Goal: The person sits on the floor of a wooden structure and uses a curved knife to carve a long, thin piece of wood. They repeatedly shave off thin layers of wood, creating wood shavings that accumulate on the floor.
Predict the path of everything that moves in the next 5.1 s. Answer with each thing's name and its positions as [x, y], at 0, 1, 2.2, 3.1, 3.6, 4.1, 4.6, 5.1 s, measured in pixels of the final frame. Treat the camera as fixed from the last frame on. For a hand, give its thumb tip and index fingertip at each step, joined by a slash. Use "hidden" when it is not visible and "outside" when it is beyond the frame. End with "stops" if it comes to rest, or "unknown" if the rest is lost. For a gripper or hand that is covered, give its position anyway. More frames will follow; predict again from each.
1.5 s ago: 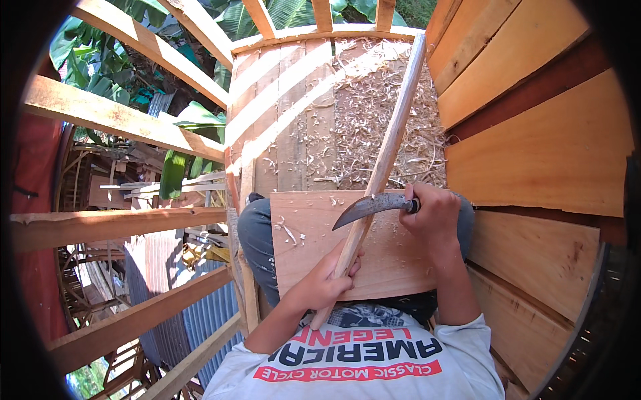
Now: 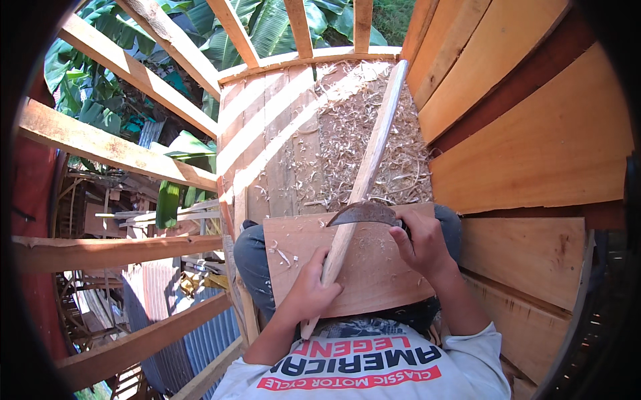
long wooden slat with holes: [358, 196] [363, 196] [363, 201] [367, 202] [372, 208] [370, 194] [366, 206] [370, 199]
curved knife: [369, 213] [381, 209] [390, 193] [377, 225] [424, 109] [382, 205] [366, 225] [378, 219]
left hand: [338, 284]/[334, 250] [340, 289]/[337, 254] [344, 289]/[338, 253] [338, 297]/[340, 261] stops
right hand: [386, 230]/[395, 223] [388, 219]/[414, 219] [394, 204]/[427, 206] [385, 228]/[414, 228] [424, 130]/[441, 155] [392, 209]/[424, 211] [384, 222]/[415, 222] [393, 221]/[410, 224]

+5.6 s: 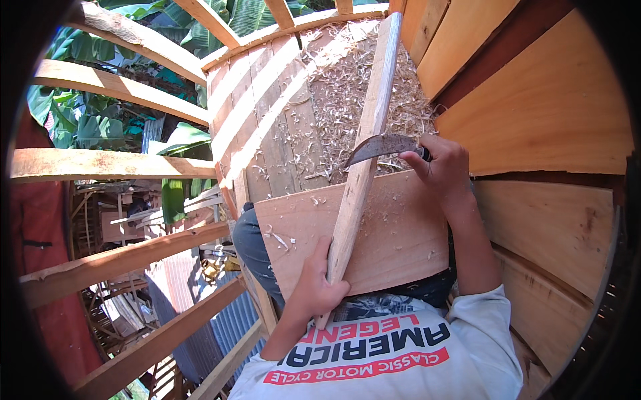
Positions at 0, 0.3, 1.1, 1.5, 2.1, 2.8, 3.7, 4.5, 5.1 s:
long wooden slat with holes: [361, 170] [364, 167] [371, 163] [383, 165] [369, 172] [382, 170] [332, 104] [416, 120] [347, 138]
curved knife: [391, 145] [414, 98] [397, 163] [452, 85] [396, 151] [454, 64] [428, 100] [453, 96] [392, 187]
left hand: [341, 278]/[338, 238] [344, 280]/[341, 240] [358, 274]/[340, 236] [360, 280]/[343, 240] [353, 278]/[340, 238] [352, 283]/[343, 243] [343, 227]/[296, 195] [409, 225]/[403, 193] [358, 265]/[383, 234]
right hand: [393, 160]/[427, 161] [422, 119]/[445, 141] [404, 168]/[444, 169] [456, 105]/[476, 134] [400, 160]/[438, 162] [447, 82]/[465, 112] [418, 126]/[428, 143] [424, 143]/[420, 138] [393, 202]/[411, 191]

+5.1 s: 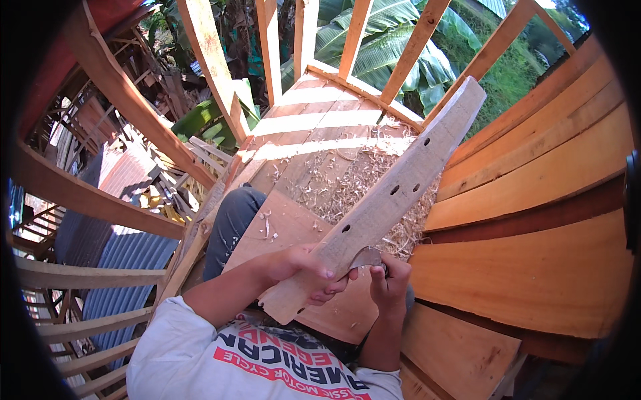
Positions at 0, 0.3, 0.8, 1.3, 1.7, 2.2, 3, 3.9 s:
long wooden slat with holes: [385, 205] [373, 204] [369, 207] [381, 215] [371, 215] [364, 223] [356, 218] [376, 245]
curved knife: [371, 257] [371, 255] [350, 263] [370, 250] [374, 241] [391, 254] [360, 281] [424, 248]
left hand: [330, 281]/[353, 276] [312, 295]/[335, 290] [310, 292]/[325, 281] [308, 296]/[321, 279] [307, 294]/[320, 277] [306, 292]/[311, 271] [305, 297]/[317, 253] [304, 323]/[315, 277]
right hand: [367, 265]/[377, 270] [380, 254]/[399, 263] [346, 268]/[367, 279] [362, 257]/[398, 263] [370, 246]/[403, 259] [391, 259]/[394, 279] [346, 274]/[350, 288] [413, 256]/[412, 271]

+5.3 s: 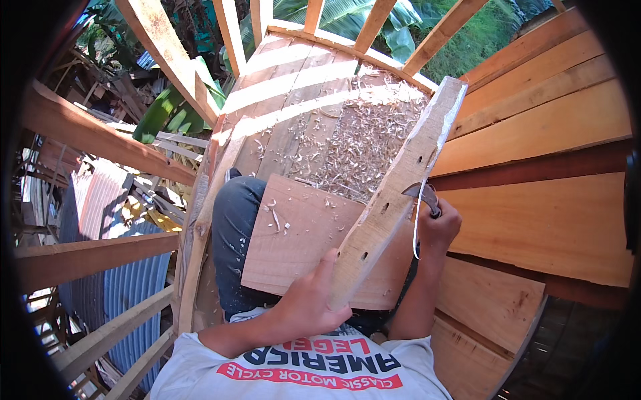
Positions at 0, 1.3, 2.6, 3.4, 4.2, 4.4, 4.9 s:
long wooden slat with holes: [390, 205] [370, 193] [357, 192] [359, 201] [346, 187] [358, 190] [372, 203]
curved knife: [426, 194] [367, 220] [341, 237] [400, 193] [419, 207] [350, 225] [408, 191]
left hand: [344, 305]/[333, 250] [310, 283]/[314, 227] [291, 296]/[303, 237] [294, 297]/[308, 243] [288, 291]/[298, 231] [291, 294]/[305, 238] [296, 302]/[315, 250]
right hand: [431, 203]/[429, 209] [377, 242]/[383, 245] [364, 278]/[355, 264] [383, 239]/[386, 236] [393, 237]/[401, 234] [367, 244]/[376, 242] [397, 224]/[404, 222]

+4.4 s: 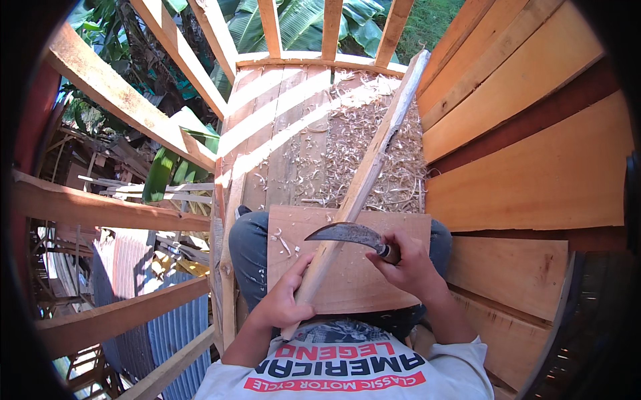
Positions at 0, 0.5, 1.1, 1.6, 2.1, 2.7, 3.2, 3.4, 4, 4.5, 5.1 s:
long wooden slat with holes: [356, 198] [372, 207] [368, 205] [363, 209] [369, 207] [387, 206] [375, 197] [382, 198] [389, 204] [397, 213] [381, 200]
curved knife: [356, 234] [403, 186] [355, 245] [358, 236] [411, 194] [420, 209] [357, 257] [369, 253] [370, 264] [401, 231] [390, 260]
left hand: [314, 311]/[318, 256] [321, 318]/[330, 265] [317, 317]/[323, 260] [313, 321]/[319, 262] [301, 322]/[340, 287] [331, 322]/[365, 294] [338, 318]/[354, 285] [337, 319]/[351, 283] [339, 328]/[357, 294] [340, 339]/[360, 308] [342, 305]/[337, 269]
right hand: [376, 248]/[385, 244] [400, 222]/[408, 217] [383, 231]/[397, 229] [390, 217]/[402, 217] [402, 220]/[406, 227] [378, 238]/[381, 246] [367, 269]/[379, 267] [372, 264]/[390, 266] [377, 269]/[394, 271] [403, 246]/[415, 251] [377, 269]/[370, 258]

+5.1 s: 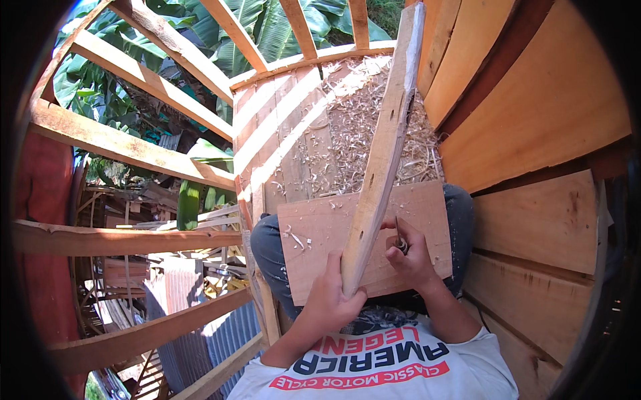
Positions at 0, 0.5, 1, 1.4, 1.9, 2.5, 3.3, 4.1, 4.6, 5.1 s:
long wooden slat with holes: [379, 176] [397, 191] [375, 169] [378, 173] [377, 181] [373, 187] [371, 180] [370, 184] [368, 185] [363, 184]
curved knife: [399, 235] [409, 221] [385, 245] [393, 240] [400, 221] [401, 210] [376, 243] [377, 221] [379, 207] [392, 186]
left hand: [361, 289]/[350, 254] [355, 288]/[339, 256] [357, 280]/[336, 252] [361, 289]/[341, 261] [361, 298]/[340, 272] [362, 303]/[339, 279] [362, 297]/[343, 267] [355, 286]/[333, 262] [353, 289]/[332, 262] [354, 292]/[334, 265]
right hand: [383, 246]/[381, 237] [389, 233]/[390, 237] [385, 254]/[417, 245] [389, 251]/[427, 238] [397, 229]/[432, 224] [398, 219]/[434, 215] [391, 224]/[417, 223] [381, 229]/[400, 225] [379, 224]/[394, 226] [395, 211]/[411, 221]

